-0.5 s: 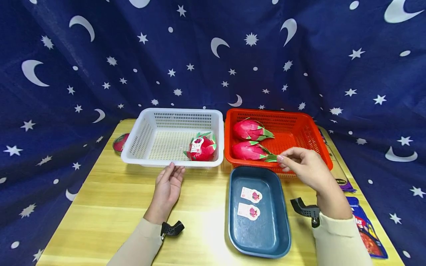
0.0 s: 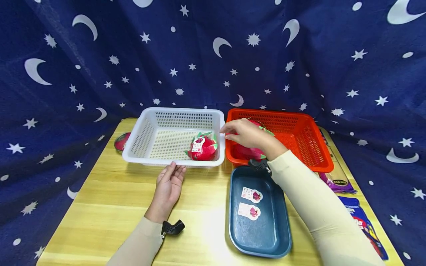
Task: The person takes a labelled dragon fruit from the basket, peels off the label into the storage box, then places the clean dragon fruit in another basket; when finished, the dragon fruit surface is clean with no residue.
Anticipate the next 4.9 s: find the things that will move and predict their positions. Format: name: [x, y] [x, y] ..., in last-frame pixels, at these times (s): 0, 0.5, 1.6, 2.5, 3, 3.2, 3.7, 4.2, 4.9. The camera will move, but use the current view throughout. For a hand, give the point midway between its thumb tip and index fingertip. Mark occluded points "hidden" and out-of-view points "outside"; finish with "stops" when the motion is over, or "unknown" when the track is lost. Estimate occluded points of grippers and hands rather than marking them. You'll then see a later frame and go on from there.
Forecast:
red dragon fruit with green tips: [203, 148] [203, 148] [194, 146] [188, 184] [190, 203] [192, 202] [194, 201] [195, 199] [195, 196]
white dragon fruit label sticker: [198, 145] [198, 145] [184, 146] [179, 178] [182, 197] [183, 195] [187, 192] [189, 193] [235, 197]
left hand: [178, 164] [178, 164] [176, 164] [178, 165] [180, 167] [189, 176] [196, 201] [199, 199] [197, 197]
right hand: [228, 136] [218, 140] [206, 141] [209, 187] [207, 204] [208, 203] [211, 199] [196, 187] [242, 194]

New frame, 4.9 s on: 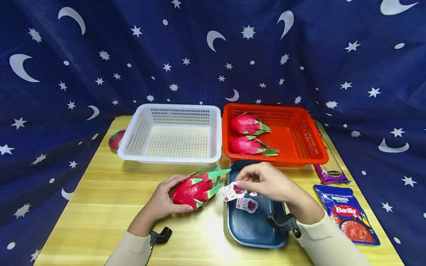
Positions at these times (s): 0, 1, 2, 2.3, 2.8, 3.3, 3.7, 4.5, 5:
red dragon fruit with green tips: [193, 192] [192, 191] [190, 191] [189, 194] [184, 198] [217, 178] [254, 150] [293, 133] [299, 133]
white dragon fruit label sticker: [233, 192] [247, 221] stops
left hand: [195, 194] [194, 193] [191, 193] [190, 196] [183, 199] [215, 179] [257, 152] [300, 132] [308, 133]
right hand: [240, 189] [259, 217] [297, 165] [303, 161] stops

